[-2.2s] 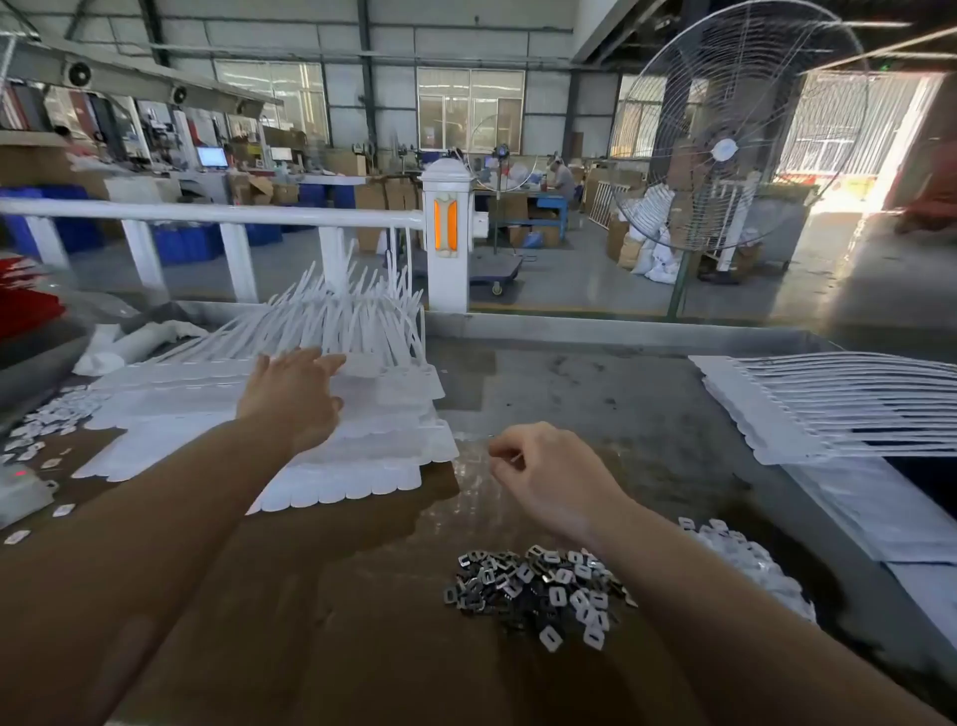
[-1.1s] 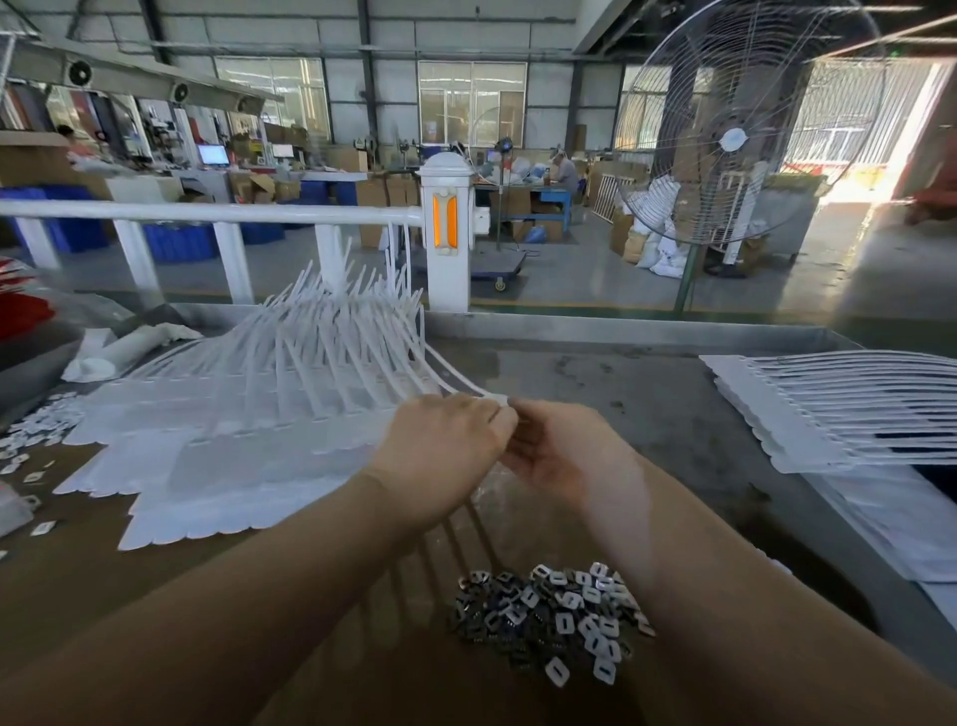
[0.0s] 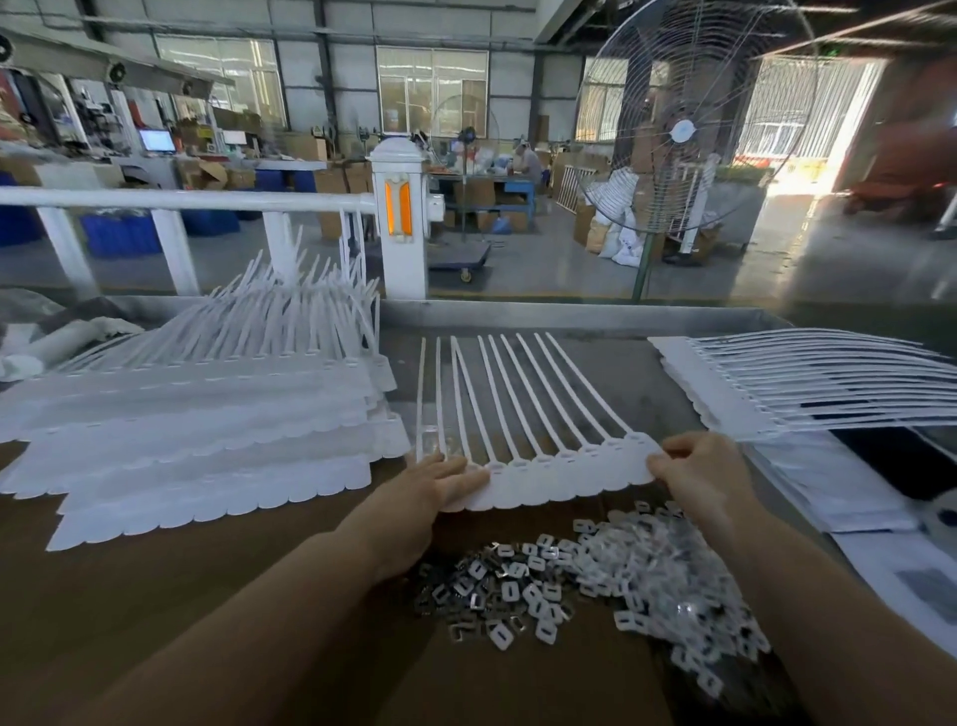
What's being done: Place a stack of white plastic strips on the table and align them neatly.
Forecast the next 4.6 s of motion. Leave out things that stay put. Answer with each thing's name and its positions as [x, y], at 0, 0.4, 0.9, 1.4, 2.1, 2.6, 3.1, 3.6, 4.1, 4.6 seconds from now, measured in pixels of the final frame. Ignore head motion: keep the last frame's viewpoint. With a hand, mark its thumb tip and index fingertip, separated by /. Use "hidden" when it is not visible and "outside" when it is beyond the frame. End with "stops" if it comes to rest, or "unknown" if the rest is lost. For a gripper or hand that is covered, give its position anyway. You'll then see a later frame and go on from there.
white plastic strip of joined seal ties: [531, 464] [524, 477] [510, 485] stops
left hand: [414, 495]/[489, 450] [411, 522]/[473, 459] [539, 638]/[548, 525] [558, 595]/[550, 477] [734, 637]/[685, 500] [599, 492]/[571, 447] [451, 478]/[409, 438] [449, 489]/[415, 423] [435, 492]/[424, 438] [434, 485]/[433, 458]
right hand: [651, 458]/[655, 470] [643, 478]/[637, 490] [620, 463]/[615, 452] [617, 457]/[608, 446] [633, 429]/[618, 411] [621, 436]/[606, 423] [535, 459]/[518, 448] [550, 477]/[532, 468] [545, 499]/[523, 492] [540, 497]/[522, 500]

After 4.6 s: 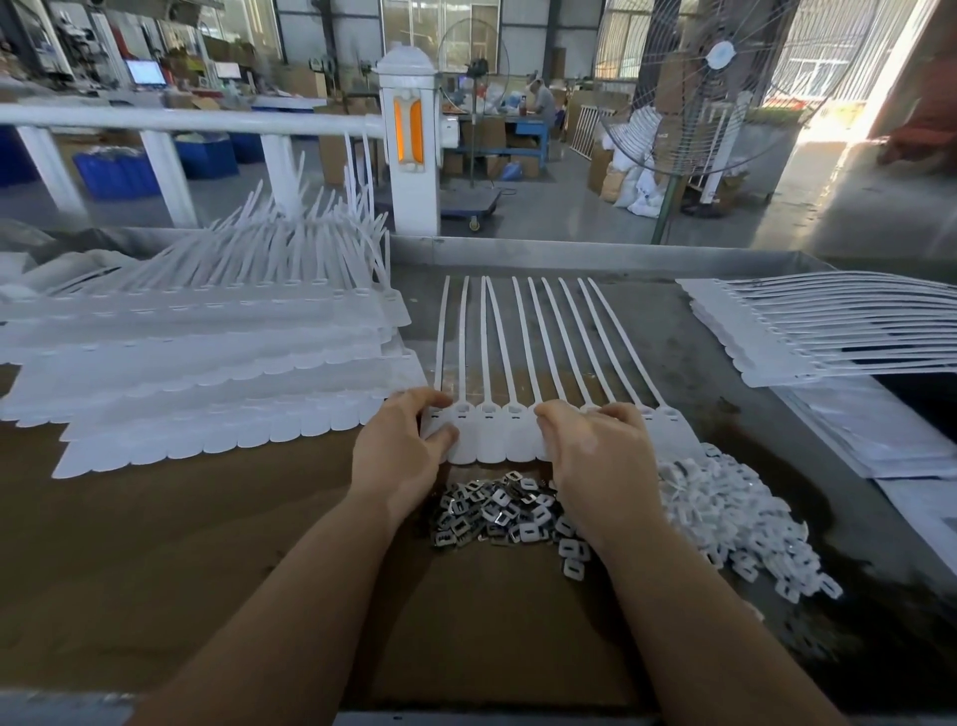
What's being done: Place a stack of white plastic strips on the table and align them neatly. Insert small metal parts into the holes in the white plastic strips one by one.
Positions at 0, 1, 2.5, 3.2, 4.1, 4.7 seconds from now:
left hand: [454, 419]/[452, 393] [520, 468]/[529, 468] [430, 395]/[441, 393] [419, 393]/[436, 390] [468, 427]/[480, 428] [546, 477]/[545, 470]

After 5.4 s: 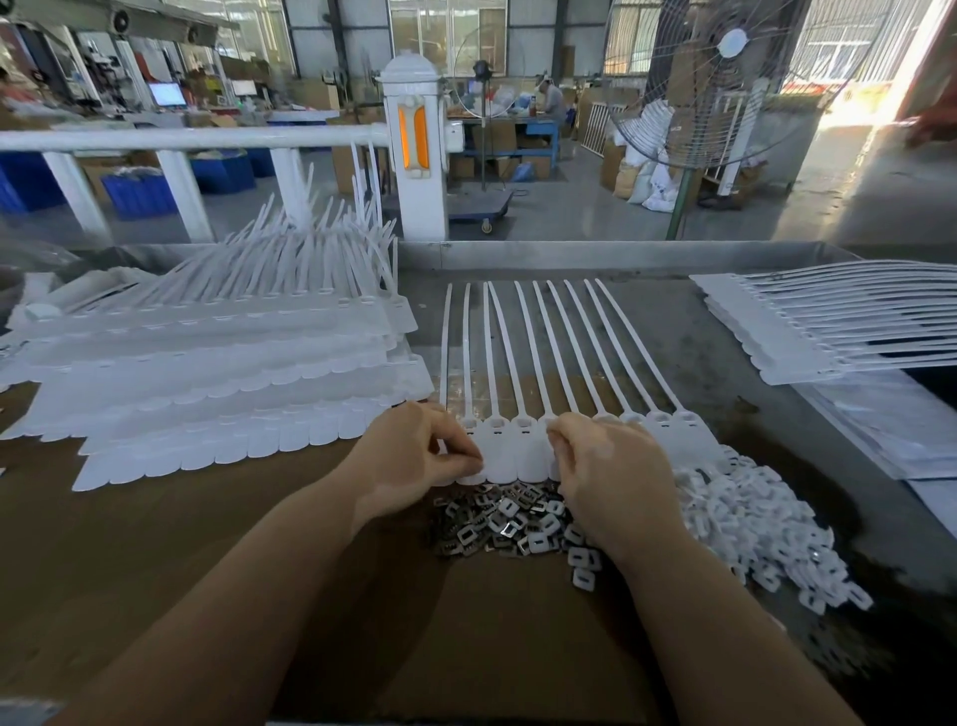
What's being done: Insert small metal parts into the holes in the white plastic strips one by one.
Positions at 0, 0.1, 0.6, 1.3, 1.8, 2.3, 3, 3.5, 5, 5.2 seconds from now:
small metal clip: hidden hidden hidden [501, 432] [465, 414] [473, 424] [475, 426] [471, 423] stops
left hand: [485, 463]/[487, 462] [480, 478]/[483, 476] [536, 477]/[548, 474] [506, 436]/[513, 437] [456, 400]/[465, 401] [469, 407]/[473, 406] [474, 417]/[482, 404] [465, 418]/[471, 407] [462, 446]/[447, 382] [459, 441]/[446, 379]
right hand: [568, 442]/[560, 453] [567, 443]/[559, 454] [567, 441]/[560, 450] [567, 443]/[560, 454] [564, 435]/[558, 450] [570, 445]/[564, 458] [569, 448]/[563, 462] [567, 447]/[560, 455] [513, 478]/[494, 466] [516, 488]/[494, 476]

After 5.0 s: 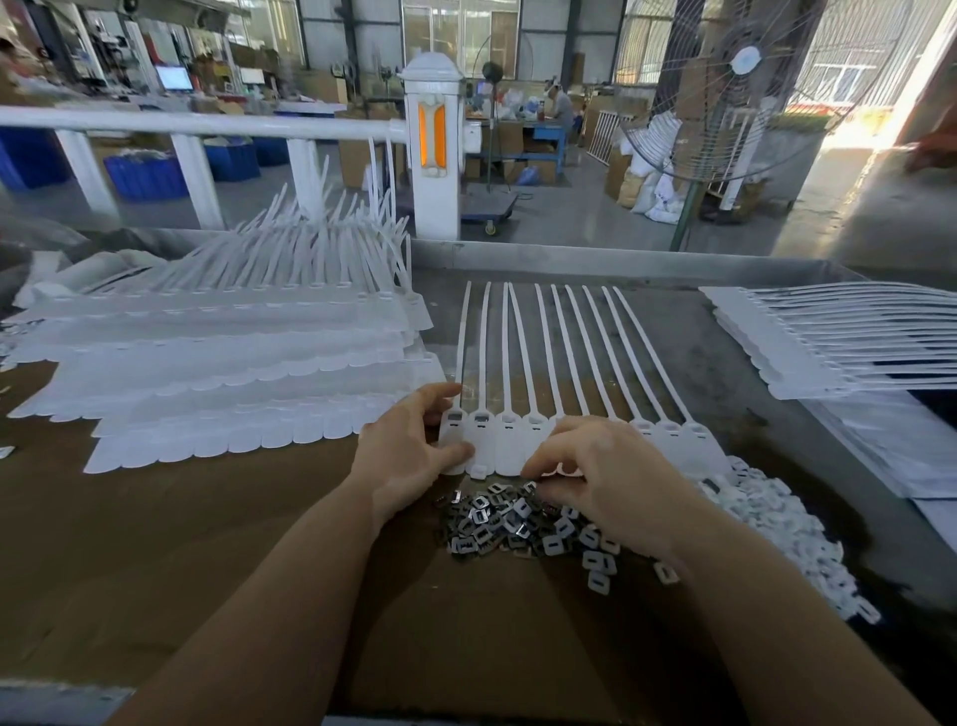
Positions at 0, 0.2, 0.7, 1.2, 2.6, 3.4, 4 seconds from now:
small metal clip: hidden hidden [525, 484] [531, 423] [509, 423] stops
left hand: [473, 445]/[460, 380] [470, 440]/[459, 378] [473, 441]/[463, 383] [479, 448]/[465, 380] [477, 444]/[469, 383] [477, 444]/[471, 391] [479, 444]/[478, 401]
right hand: [527, 479]/[507, 466] [528, 489]/[506, 476] [523, 474]/[510, 473] [542, 415]/[531, 417] [553, 418]/[521, 403] [555, 438]/[523, 415] [520, 480]/[506, 473]

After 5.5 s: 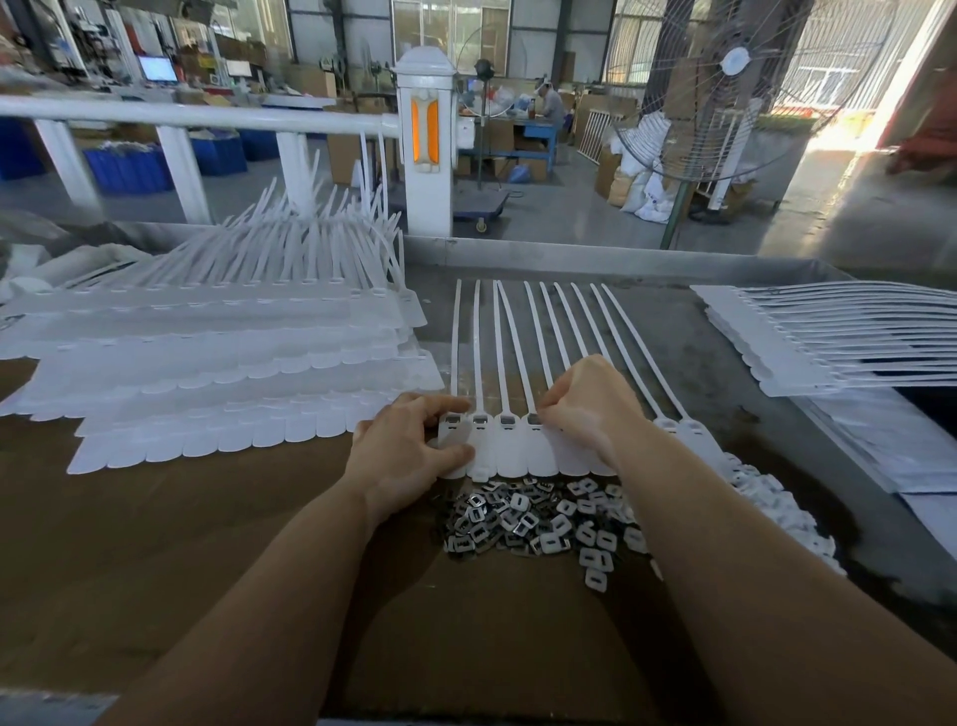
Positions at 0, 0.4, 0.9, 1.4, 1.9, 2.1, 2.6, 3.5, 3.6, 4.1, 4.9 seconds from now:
right hand: [554, 410]/[546, 400] [563, 406]/[530, 418] [569, 418]/[537, 412] [534, 476]/[516, 479] [503, 496]/[500, 490] [503, 498]/[503, 490] [521, 488]/[515, 481] [578, 468]/[563, 462] [538, 488]/[525, 482] [546, 479]/[546, 479] [550, 479]/[529, 468]

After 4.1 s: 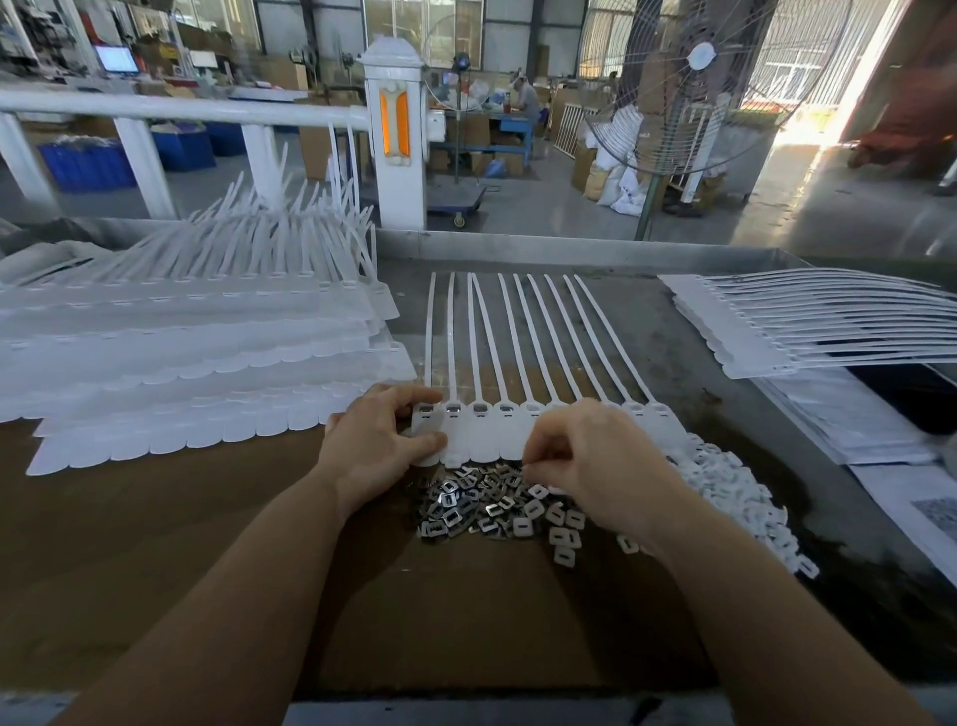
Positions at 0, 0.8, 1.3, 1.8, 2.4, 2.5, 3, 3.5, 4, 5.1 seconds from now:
small metal clip: hidden hidden hidden [461, 473] [483, 460] [488, 454] [529, 410] [540, 396] [535, 405] [533, 406]
right hand: [517, 464]/[517, 464] [520, 464]/[500, 454] [447, 476]/[442, 462] [461, 462]/[457, 464] [489, 450]/[481, 456] [494, 445]/[486, 450] [532, 402]/[525, 407] [547, 389]/[540, 394] [548, 388]/[536, 402] [543, 391]/[532, 395]

